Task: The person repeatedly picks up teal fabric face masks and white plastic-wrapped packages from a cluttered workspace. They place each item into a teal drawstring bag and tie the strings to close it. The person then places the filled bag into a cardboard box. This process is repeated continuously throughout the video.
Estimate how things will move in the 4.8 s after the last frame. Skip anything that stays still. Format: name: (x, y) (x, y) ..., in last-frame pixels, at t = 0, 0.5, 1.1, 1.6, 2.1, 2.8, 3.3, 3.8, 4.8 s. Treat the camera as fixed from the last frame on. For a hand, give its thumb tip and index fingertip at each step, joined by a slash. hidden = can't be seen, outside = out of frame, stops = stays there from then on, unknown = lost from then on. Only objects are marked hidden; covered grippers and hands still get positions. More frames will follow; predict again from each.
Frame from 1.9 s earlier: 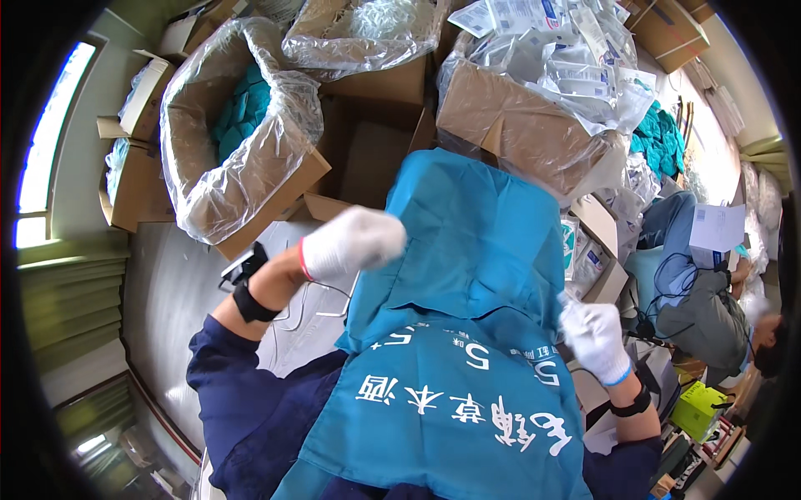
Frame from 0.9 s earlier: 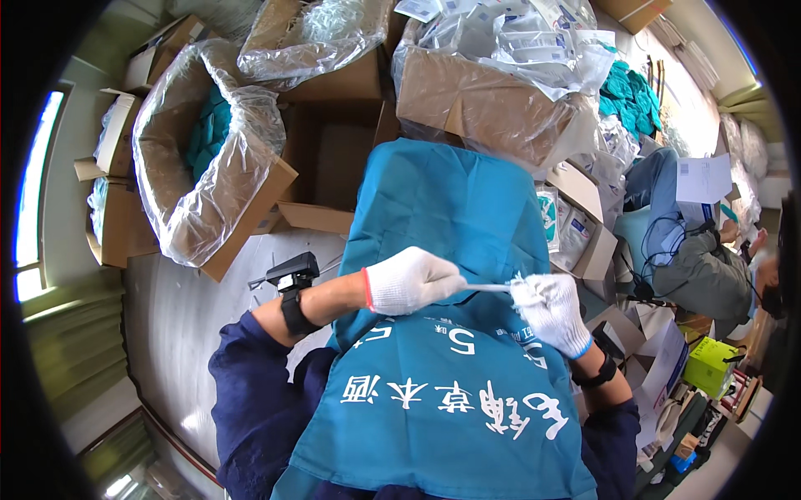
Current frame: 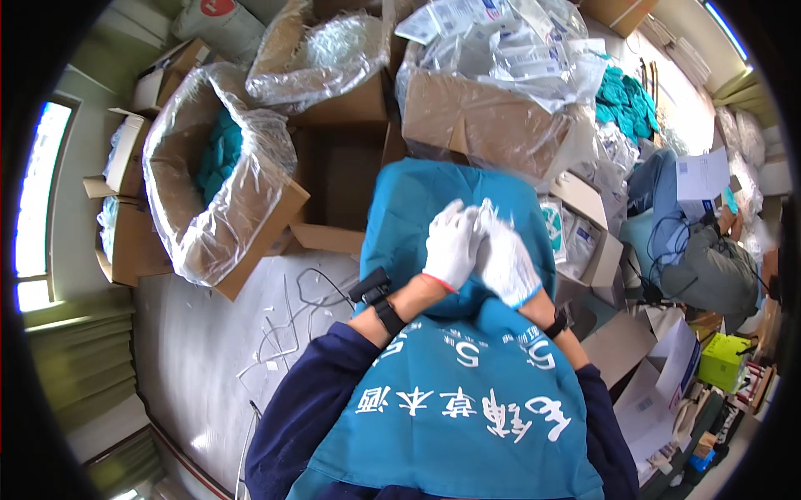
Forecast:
white elastic mask straps: (484, 214) (334, 51) hidden hidden hidden hidden hidden hidden hidden
printed plastic mask wrapper: (552, 229) (552, 229) (553, 230) (577, 219) (524, 199) (480, 271) (479, 256) (475, 213) (523, 144)
teal face mask: (551, 225) (551, 225) (550, 229) (575, 216) hidden hidden hidden hidden (354, 173)
white elastic mask straps: hidden hidden (550, 227) (575, 214) hidden hidden hidden hidden hidden
left hand: (481, 238)/(476, 212) (349, 75)/(333, 59) (392, 186)/(388, 175) (400, 185)/(396, 167) (513, 184)/(514, 184) (490, 247)/(479, 247) (471, 238)/(482, 241) (444, 178)/(447, 183) (338, 184)/(337, 184)
right hand: (477, 231)/(465, 220) (535, 248)/(520, 247) (566, 255)/(566, 252) (589, 241)/(589, 239) (499, 253)/(504, 236) (496, 233)/(508, 234) (507, 193)/(501, 205) (482, 244)/(477, 229) (560, 154)/(565, 161)

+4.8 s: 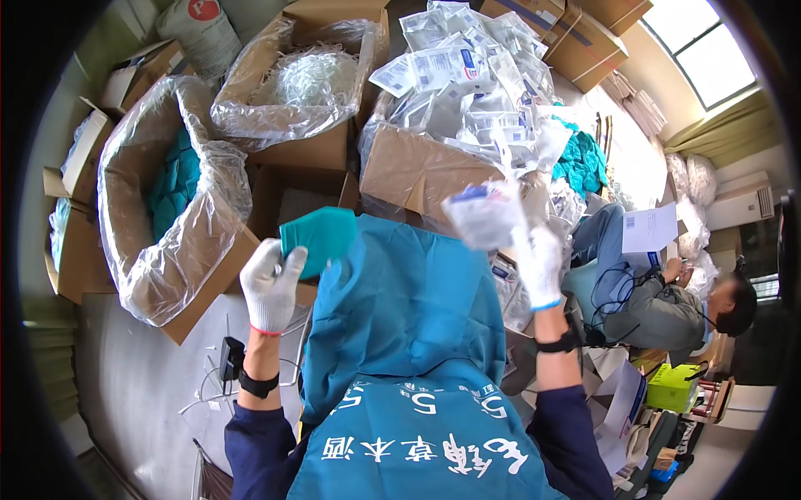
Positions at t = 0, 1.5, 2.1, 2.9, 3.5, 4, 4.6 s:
teal face mask: (318, 239) (409, 239) (437, 292) (413, 258) (395, 254) (376, 293) (179, 214)
white elastic mask straps: hidden (425, 278) (491, 200) (414, 300) (418, 321) (518, 240) (492, 288)
left hand: (302, 251)/(300, 248) (398, 249)/(406, 252) (427, 297)/(427, 324) (402, 250)/(403, 243) (398, 242)/(398, 240) (366, 291)/(364, 285) (274, 219)/(281, 207)
right hand: (519, 227)/(523, 233) (444, 270)/(433, 295) (491, 199)/(475, 196) (438, 270)/(427, 268) (436, 264)/(428, 282) (532, 242)/(531, 243) (531, 254)/(514, 252)

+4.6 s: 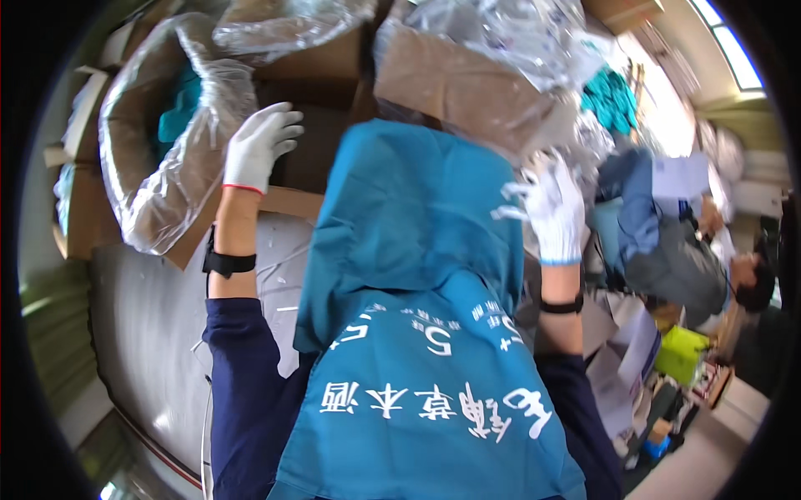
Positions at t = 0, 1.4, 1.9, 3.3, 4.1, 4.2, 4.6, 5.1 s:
white elastic mask straps: (516, 197) (513, 205) (460, 281) (320, 39) hidden hidden hidden hidden
printed plastic mask wrapper: (529, 204) (529, 204) (529, 204) (529, 204) (524, 204) (553, 203) (521, 199) (473, 239)
left hand: (277, 116)/(286, 107) (488, 220)/(478, 225) (454, 288)/(438, 279) (327, 53)/(327, 55) (342, 151)/(333, 134) (363, 147)/(358, 130) (513, 179)/(510, 173) (474, 209)/(469, 205)
right hand: (558, 165)/(540, 159) (554, 148)/(539, 145) (455, 294)/(465, 302) (480, 210)/(462, 211) (535, 208)/(538, 212) (560, 212)/(562, 212) (530, 210)/(539, 191) (493, 200)/(500, 199)

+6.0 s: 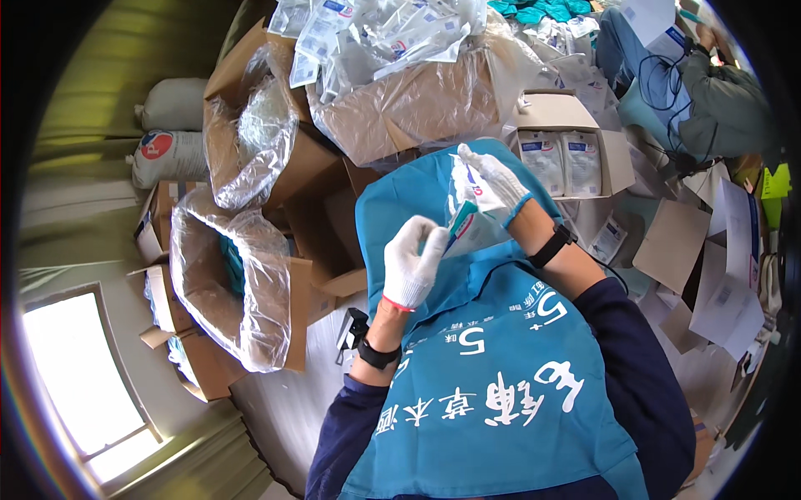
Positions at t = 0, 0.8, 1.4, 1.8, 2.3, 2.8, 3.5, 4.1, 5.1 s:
printed plastic mask wrapper: (476, 206) (460, 197) hidden hidden hidden hidden hidden hidden hidden
teal face mask: (461, 221) (372, 225) (364, 205) (369, 199) (392, 246) (385, 203) (433, 242) (223, 283) hidden
white elastic mask straps: hidden hidden (389, 232) (396, 241) (464, 118) (434, 244) (428, 160) (516, 177) (469, 193)
left hand: (445, 232)/(440, 234) (358, 226)/(355, 223) (334, 214)/(345, 206) (336, 210)/(359, 212) (354, 251)/(372, 239) (377, 232)/(404, 228) (441, 250)/(438, 261) (244, 289)/(237, 282) (467, 225)/(472, 248)
right hand: (463, 145)/(458, 166) (496, 188)/(503, 189) (391, 235)/(380, 213) (406, 209)/(408, 228) (466, 89)/(470, 96) (407, 204)/(408, 203) (450, 156)/(449, 162) (523, 131)/(513, 142) (453, 147)/(450, 162)

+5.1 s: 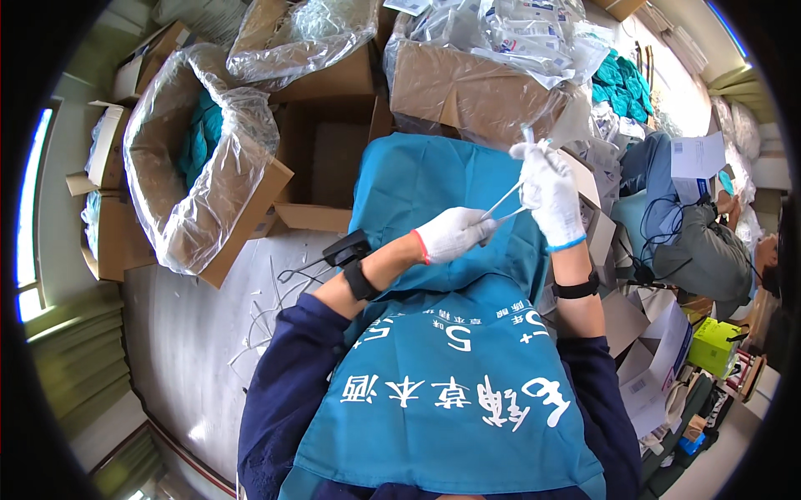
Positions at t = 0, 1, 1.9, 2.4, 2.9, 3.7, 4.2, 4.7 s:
white elastic mask straps: (513, 196) (579, 210) (425, 169) (305, 20) hidden hidden hidden hidden
printed plastic mask wrapper: (572, 226) (572, 226) (572, 226) (572, 226) (572, 226) (573, 220) (555, 178) (471, 246)
left hand: (496, 221)/(483, 243) (405, 256)/(393, 275) (428, 177)/(425, 176) (311, 47)/(313, 40) (297, 70)/(298, 70) (366, 146)/(359, 132) (547, 195)/(542, 173) (483, 219)/(488, 210)
right hand: (527, 152)/(514, 162) (595, 198)/(592, 208) (454, 199)/(434, 181) (535, 232)/(523, 226) (553, 234)/(547, 229) (566, 221)/(568, 228) (536, 199)/(540, 197) (495, 198)/(497, 196)

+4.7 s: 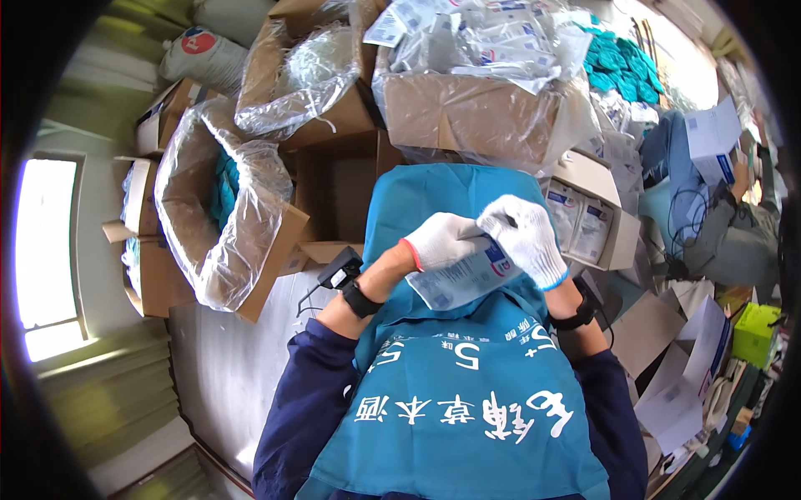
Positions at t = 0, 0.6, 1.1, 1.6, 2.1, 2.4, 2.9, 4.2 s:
printed plastic mask wrapper: (464, 274) (479, 226) (436, 221) (448, 217) (437, 233) (428, 243) (439, 124) hidden
teal face mask: hidden hidden hidden (426, 202) (416, 225) (411, 237) (331, 205) (398, 243)
white elastic mask straps: hidden hidden hidden hidden hidden hidden (345, 161) (546, 130)
left hand: (481, 243)/(487, 233) (478, 249)/(483, 246) (391, 199)/(396, 197) (430, 219)/(427, 199) (428, 242)/(422, 234) (419, 260)/(408, 258) (317, 211)/(314, 219) (378, 241)/(383, 230)
right hand: (485, 223)/(489, 220) (471, 181)/(471, 194) (457, 245)/(450, 231) (478, 228)/(480, 219) (480, 233)/(472, 221) (466, 232)/(457, 227) (482, 124)/(492, 127) (557, 108)/(568, 129)

